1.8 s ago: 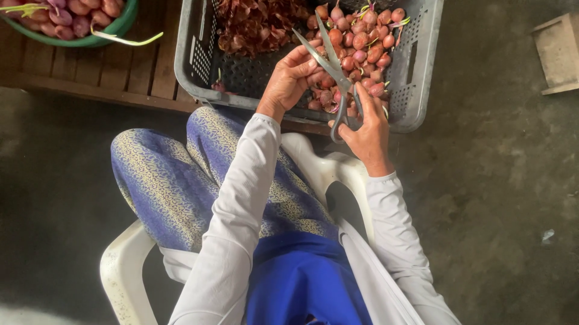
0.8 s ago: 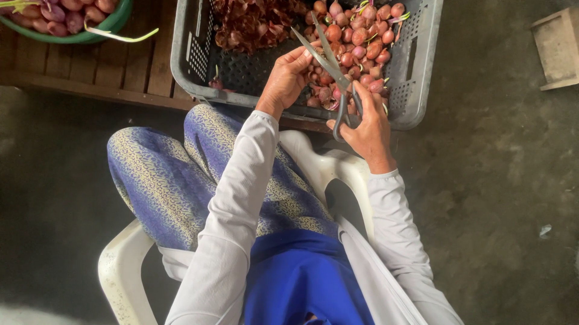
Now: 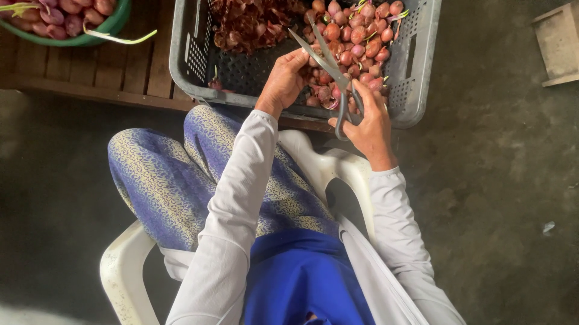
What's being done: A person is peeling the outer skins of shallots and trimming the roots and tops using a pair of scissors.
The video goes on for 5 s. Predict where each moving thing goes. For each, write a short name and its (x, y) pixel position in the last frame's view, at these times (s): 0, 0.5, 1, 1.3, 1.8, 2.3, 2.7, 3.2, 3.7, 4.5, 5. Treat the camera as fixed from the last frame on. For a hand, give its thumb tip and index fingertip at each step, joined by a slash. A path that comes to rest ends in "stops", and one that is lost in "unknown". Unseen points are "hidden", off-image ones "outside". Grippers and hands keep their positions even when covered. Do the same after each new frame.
metal scissors with dark handles: (343, 81) (348, 73) (343, 82) (343, 80) (342, 80) (346, 76) (343, 80) (351, 71) (344, 81) stops
left hand: (309, 51)/(318, 59) (308, 47)/(319, 51) (312, 55)/(316, 40) (312, 57)/(315, 41) (314, 57)/(318, 42) (312, 56)/(317, 42) (311, 54)/(321, 44) (308, 49)/(319, 39) (310, 53)/(321, 42) (311, 49)/(318, 55) (311, 50)/(318, 58)

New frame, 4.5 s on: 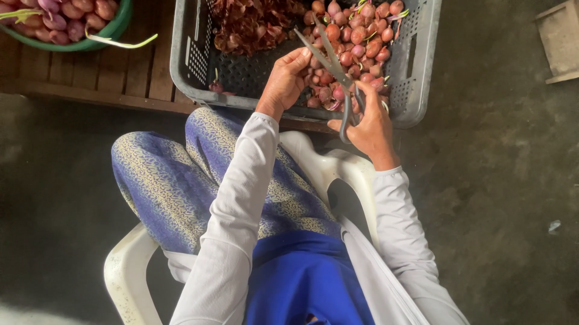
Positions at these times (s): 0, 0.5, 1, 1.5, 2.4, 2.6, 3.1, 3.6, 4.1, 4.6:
left hand: (310, 51)/(317, 56) (310, 52)/(318, 59) (309, 51)/(314, 60) (306, 47)/(322, 46) (310, 54)/(317, 43) (310, 55)/(316, 43) (312, 58)/(316, 44) (311, 58)/(311, 48) (311, 57)/(313, 46) (311, 55)/(316, 46)

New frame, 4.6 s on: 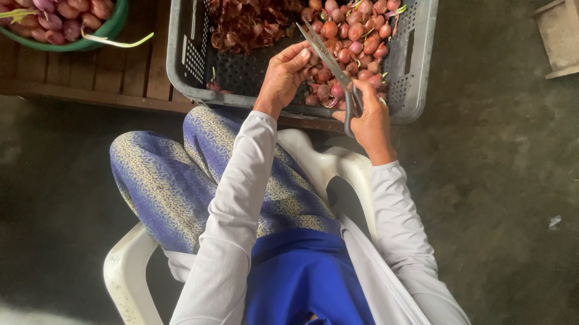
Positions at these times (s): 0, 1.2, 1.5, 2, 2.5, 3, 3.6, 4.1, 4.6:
left hand: (308, 54)/(313, 44) (308, 52)/(317, 44) (309, 54)/(318, 41) (306, 51)/(315, 40) (308, 51)/(307, 67) (306, 46)/(316, 54) (306, 48)/(311, 55) (309, 55)/(313, 46) (309, 56)/(310, 44)

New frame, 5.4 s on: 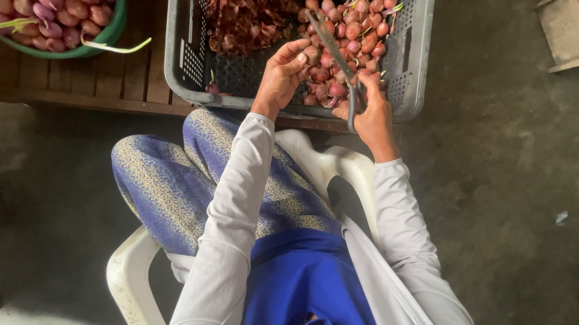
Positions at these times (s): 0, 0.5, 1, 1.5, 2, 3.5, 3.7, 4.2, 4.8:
metal scissors with dark handles: (346, 69) (336, 78) (339, 76) (337, 79) (335, 78) (359, 55) (352, 60) stops
small reddish shallot: (311, 55) (308, 58) (309, 57) (309, 60) (308, 57) (313, 53) (313, 54) (324, 62) (322, 65)
left hand: (306, 58)/(308, 44) (304, 54)/(309, 44) (302, 51)/(309, 42) (304, 49)/(305, 65) (303, 55)/(307, 40) (309, 60)/(311, 40) (311, 61)/(314, 43) (318, 62)/(318, 53) (309, 58)/(310, 62)
right hand: (333, 114)/(353, 80) (325, 122)/(346, 81) (325, 122)/(350, 79) (333, 117)/(346, 89) (322, 124)/(346, 81) (365, 91)/(371, 59) (362, 96)/(363, 73) (320, 70)/(322, 47) (315, 76)/(322, 56)

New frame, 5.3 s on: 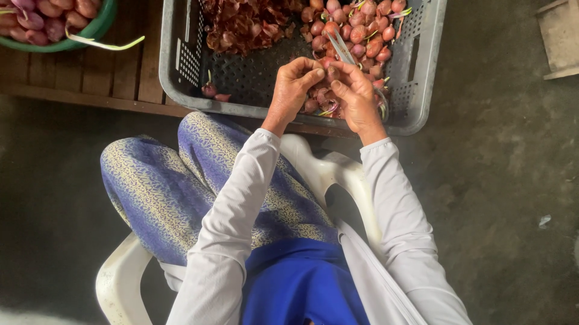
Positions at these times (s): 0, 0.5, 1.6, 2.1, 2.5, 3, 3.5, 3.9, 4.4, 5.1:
left hand: (322, 69)/(320, 75) (322, 74)/(320, 78) (323, 72)/(320, 75) (315, 68)/(314, 74) (331, 76)/(325, 70) (319, 71)/(317, 75) (325, 75)/(322, 78) (322, 71)/(321, 76) (332, 77)/(323, 76) (332, 76)/(325, 76)
right hand: (331, 82)/(332, 64) (333, 81)/(330, 64) (335, 81)/(334, 67) (342, 78)/(337, 67) (341, 79)/(339, 63) (339, 79)/(334, 67) (344, 76)/(335, 71) (352, 73)/(346, 67) (342, 79)/(339, 67) (336, 84)/(340, 71)

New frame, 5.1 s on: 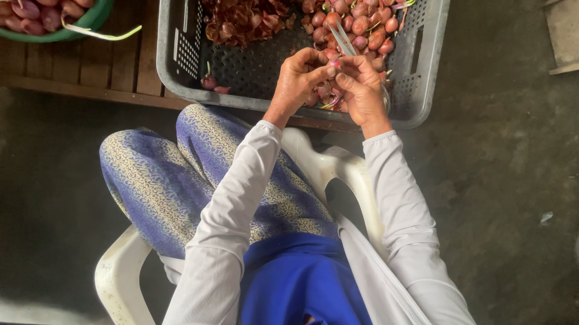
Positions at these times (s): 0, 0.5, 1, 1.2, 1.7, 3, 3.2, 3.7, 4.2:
left hand: (333, 66)/(326, 66) (324, 63)/(326, 62) (327, 63)/(326, 65) (320, 60)/(321, 67) (333, 72)/(332, 62) (338, 75)/(330, 70) (339, 80)/(336, 63) (339, 82)/(337, 64) (337, 76)/(334, 64)
right hand: (337, 74)/(342, 61) (337, 74)/(341, 62) (335, 76)/(341, 62) (338, 71)/(339, 61) (341, 70)/(346, 63) (349, 63)/(344, 67) (342, 65)/(342, 68) (349, 63)/(346, 70) (340, 67)/(343, 66)

